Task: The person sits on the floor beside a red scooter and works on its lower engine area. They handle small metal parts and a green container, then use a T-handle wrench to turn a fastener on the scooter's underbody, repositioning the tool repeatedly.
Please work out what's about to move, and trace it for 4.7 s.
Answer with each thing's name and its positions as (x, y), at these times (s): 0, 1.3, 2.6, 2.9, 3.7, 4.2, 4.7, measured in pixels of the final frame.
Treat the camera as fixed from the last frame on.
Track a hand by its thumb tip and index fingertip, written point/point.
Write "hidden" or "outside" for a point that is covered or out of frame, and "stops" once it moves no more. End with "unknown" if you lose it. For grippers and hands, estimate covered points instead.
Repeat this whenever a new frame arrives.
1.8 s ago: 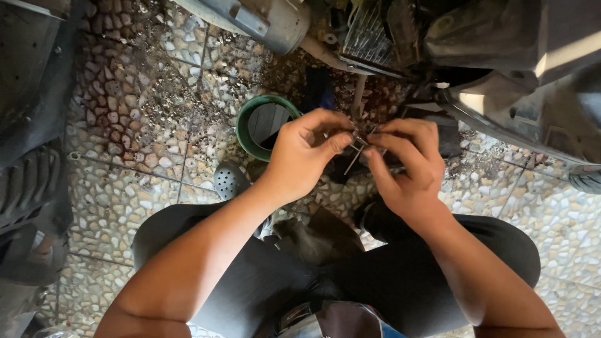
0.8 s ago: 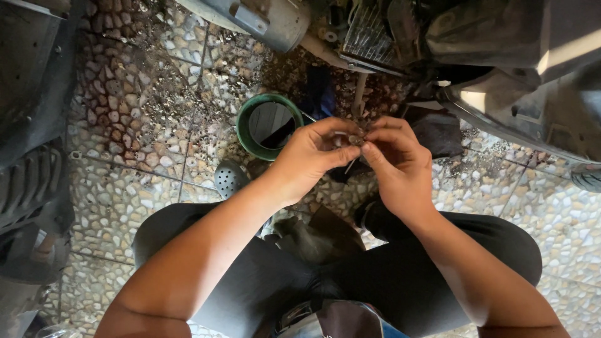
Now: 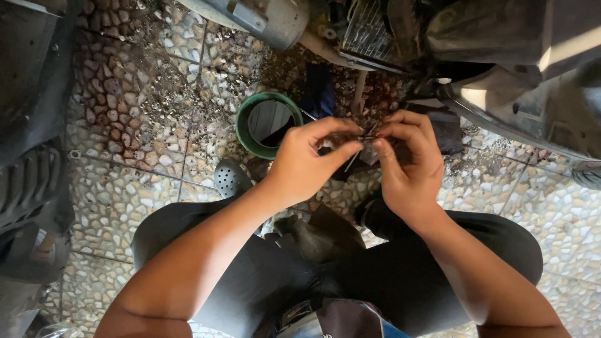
small metal bolt: (366, 138) (359, 139) (356, 131) (353, 123) (354, 125) (357, 136) (359, 140)
left hand: (358, 149)/(360, 132) (353, 143)/(355, 134) (341, 132)/(350, 125) (348, 133)/(346, 119) (347, 133)/(348, 123) (346, 135)/(356, 128) (353, 137)/(354, 134)
right hand: (378, 141)/(383, 133) (366, 146)/(369, 135) (381, 151)/(364, 131) (389, 147)/(383, 136) (378, 149)/(386, 118) (367, 149)/(372, 132) (365, 151)/(367, 146)

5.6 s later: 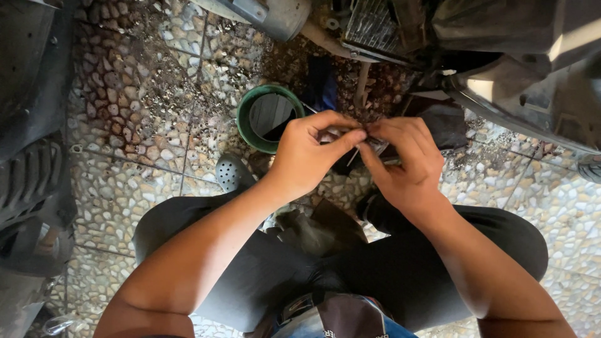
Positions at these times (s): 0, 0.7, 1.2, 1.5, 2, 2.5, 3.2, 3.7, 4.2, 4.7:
small metal bolt: (364, 132) (361, 130) (367, 126) (362, 121) (362, 117) (366, 129) stops
left hand: (360, 137)/(361, 129) (355, 132)/(358, 127) (352, 133)/(363, 127) (348, 128)/(357, 120) (349, 127)/(357, 118) (355, 134)/(363, 130) (356, 137)/(358, 120) (354, 135)/(364, 127) (359, 141)/(370, 133) (359, 139)/(368, 131)
right hand: (362, 142)/(375, 129) (370, 138)/(371, 129) (379, 138)/(376, 134) (377, 141)/(366, 126) (378, 136)/(383, 122) (377, 133)/(378, 120) (373, 140)/(382, 128) (367, 144)/(369, 131) stops

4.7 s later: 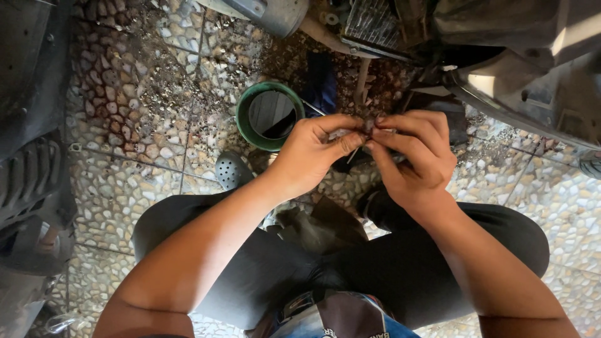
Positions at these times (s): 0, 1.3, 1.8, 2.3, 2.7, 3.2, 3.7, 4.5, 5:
small metal bolt: (367, 131) (365, 135) (367, 134) (367, 130) (370, 115) (383, 48) outside outside hidden
left hand: (360, 138)/(368, 130) (360, 140)/(365, 132) (361, 141)/(360, 126) (359, 136)/(358, 124) (361, 121)/(362, 105) (375, 46)/(379, 29) outside outside outside
right hand: (368, 139)/(377, 133) (371, 142)/(389, 132) (373, 140)/(383, 134) (372, 137)/(382, 127) (370, 127)/(379, 116) (388, 60)/(388, 45) outside outside outside

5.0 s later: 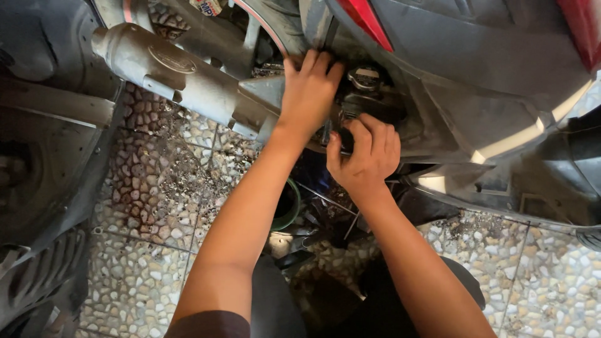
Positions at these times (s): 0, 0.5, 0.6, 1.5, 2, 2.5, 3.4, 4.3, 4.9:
left hand: (329, 83)/(336, 67) (329, 76)/(329, 74) (329, 80)/(330, 75) (329, 85)/(333, 78) (335, 80)/(330, 74) (335, 74)/(330, 72) (331, 76)/(329, 73) (333, 79)/(330, 72) (332, 81)/(325, 77)

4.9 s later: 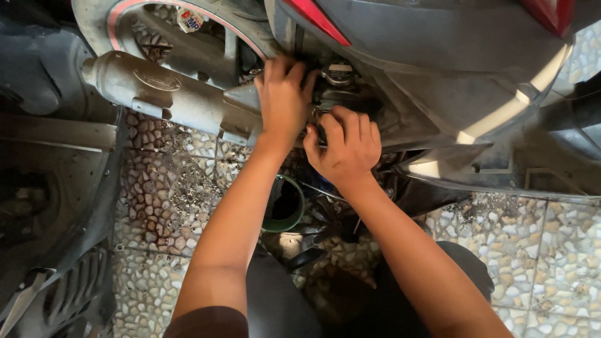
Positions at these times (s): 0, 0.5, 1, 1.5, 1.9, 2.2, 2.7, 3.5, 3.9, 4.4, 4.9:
T-handle socket wrench: (328, 193) (328, 193) (328, 193) (328, 193) (328, 193) (328, 193) (328, 193) (328, 193) (328, 193) (328, 193) (315, 190)
small metal bolt: hidden hidden hidden hidden hidden hidden hidden hidden hidden (229, 156) (224, 188)
left hand: (313, 74)/(305, 72) (308, 78)/(310, 72) (310, 77)/(306, 68) (307, 79)/(306, 74) (305, 80)/(310, 70) (300, 72)/(299, 61) (312, 76)/(305, 67) (310, 75)/(308, 72) (301, 68)/(297, 58) (234, 159)/(235, 148) (226, 189)/(229, 178)
right hand: (311, 123)/(325, 114) (310, 122)/(324, 113) (310, 122)/(324, 115) (309, 123)/(323, 114) (310, 123)/(324, 114) (310, 124)/(326, 116) (310, 123)/(326, 115) (309, 120)/(325, 112) (308, 121)/(324, 114) (305, 132)/(318, 121) (325, 200)/(325, 193)

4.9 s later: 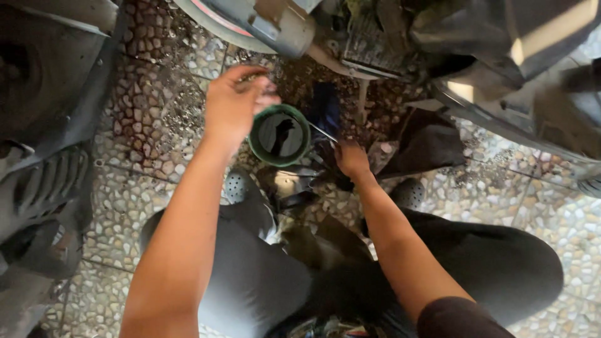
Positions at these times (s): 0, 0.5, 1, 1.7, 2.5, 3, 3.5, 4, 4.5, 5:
T-handle socket wrench: (328, 136) (329, 134) (343, 125) (375, 128) (340, 114) (338, 133) (352, 76) (366, 60) stops
small metal bolt: (262, 80) (273, 55) (290, 48) (313, 77) (277, 54) (339, 34) outside hidden hidden hidden
left hand: (265, 80)/(268, 71) (273, 64)/(275, 48) (284, 55)/(293, 38) (301, 77)/(309, 69) (281, 69)/(290, 35) (336, 44)/(344, 39) outside outside outside outside
right hand: (336, 147)/(337, 142) (338, 141)/(343, 135) (350, 140)/(351, 146) (388, 149)/(388, 158) (368, 141)/(367, 150) (342, 148)/(333, 162) (349, 82)/(340, 92) (375, 50)/(367, 54) (377, 46)/(373, 48) (373, 48)/(367, 51)

